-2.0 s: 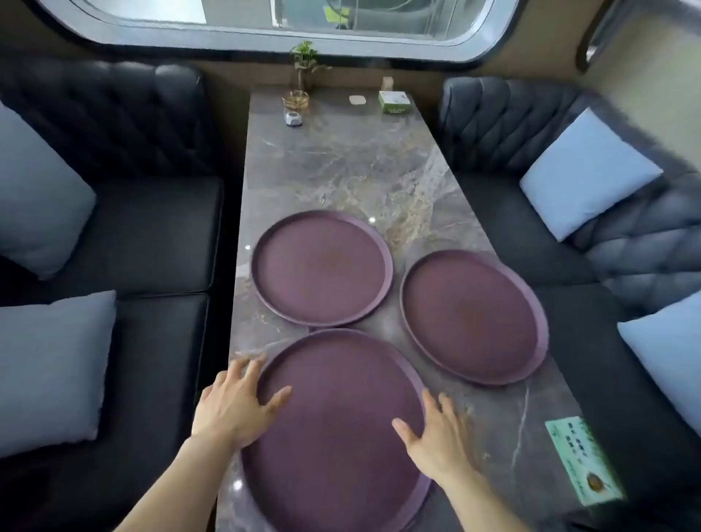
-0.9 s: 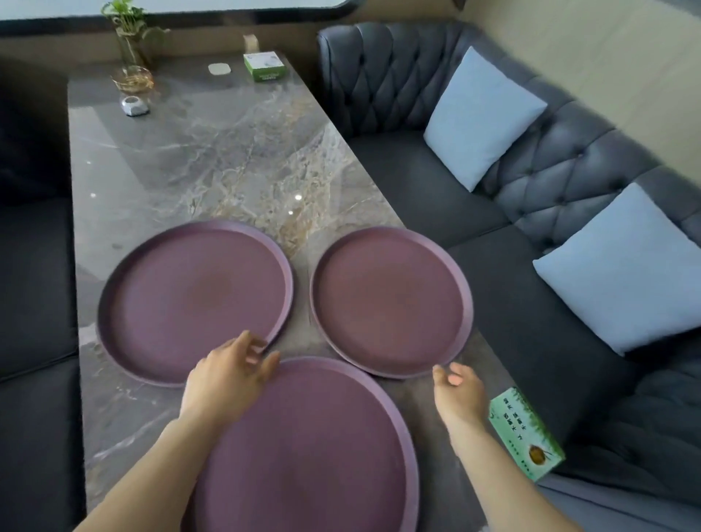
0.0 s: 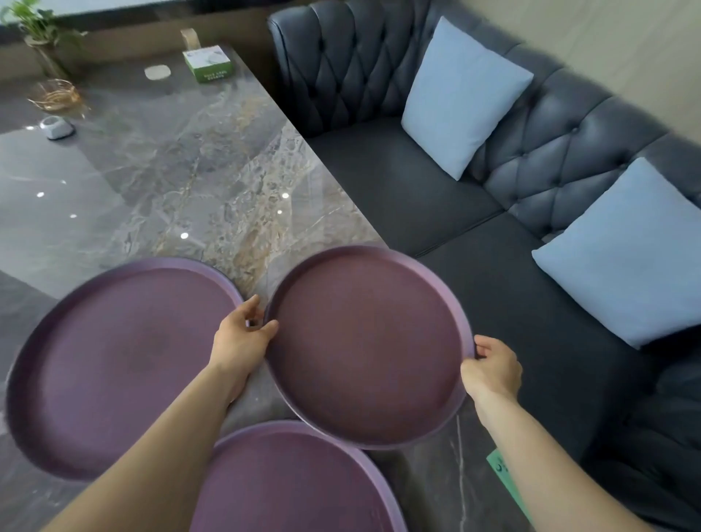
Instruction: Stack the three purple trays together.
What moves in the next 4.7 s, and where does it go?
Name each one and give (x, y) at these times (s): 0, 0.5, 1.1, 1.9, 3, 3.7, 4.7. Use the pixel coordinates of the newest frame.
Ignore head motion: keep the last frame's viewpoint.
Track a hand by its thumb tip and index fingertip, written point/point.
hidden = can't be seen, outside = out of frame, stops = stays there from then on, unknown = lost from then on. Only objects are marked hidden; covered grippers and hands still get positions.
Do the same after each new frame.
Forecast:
round purple tray: (369, 347) (311, 443) (313, 502) (341, 479) (341, 479) (341, 479) hidden
round purple tray: (126, 365) (126, 365) (126, 365) (126, 365) (126, 372) (148, 531) outside
left hand: (279, 322)/(256, 300) (150, 456)/(127, 489) outside (19, 520)/outside (61, 394)/outside outside outside
right hand: (472, 370)/(471, 343) (414, 450)/(419, 436) outside/(407, 504) (219, 458)/(270, 396) (185, 328)/(251, 302) (244, 480)/(320, 461) outside

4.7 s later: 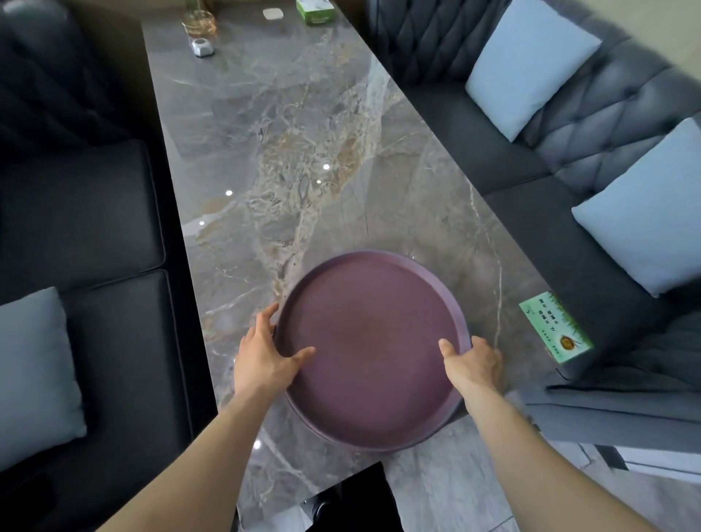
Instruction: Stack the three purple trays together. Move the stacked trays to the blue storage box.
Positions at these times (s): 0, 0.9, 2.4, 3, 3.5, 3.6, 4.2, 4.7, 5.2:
round purple tray: (372, 350) (370, 341) outside outside hidden hidden hidden hidden hidden
left hand: (317, 348)/(274, 303) (315, 311)/(282, 304) outside outside unknown
right hand: (441, 339)/(475, 339) (440, 325)/(468, 324) outside outside unknown

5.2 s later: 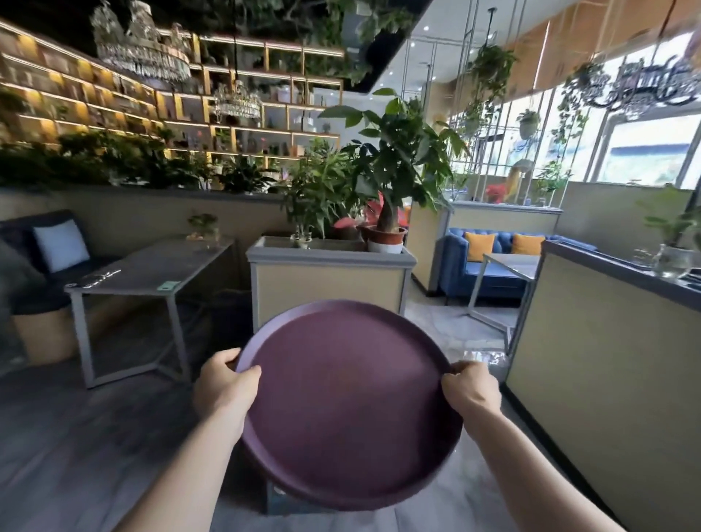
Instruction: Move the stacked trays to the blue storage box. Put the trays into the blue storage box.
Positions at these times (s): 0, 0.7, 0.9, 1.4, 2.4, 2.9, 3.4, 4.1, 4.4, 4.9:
round purple tray: (348, 404) (347, 342) (337, 333) (330, 341) (336, 363) stops
left hand: (256, 364)/(239, 348) (294, 330)/(283, 323) (292, 326)/(283, 321) (294, 336)/(290, 334) (303, 361)/(293, 360) (305, 360)/(294, 359) (304, 362)/(293, 357) (331, 372)/(319, 352) stops
right hand: (447, 386)/(437, 376) (402, 329)/(397, 327) (387, 323)/(382, 318) (374, 333)/(372, 331) (377, 357)/(374, 358) (378, 358)/(375, 358) (377, 362)/(379, 355) (343, 367)/(358, 353) (342, 366)/(357, 352) (342, 377)/(358, 352)

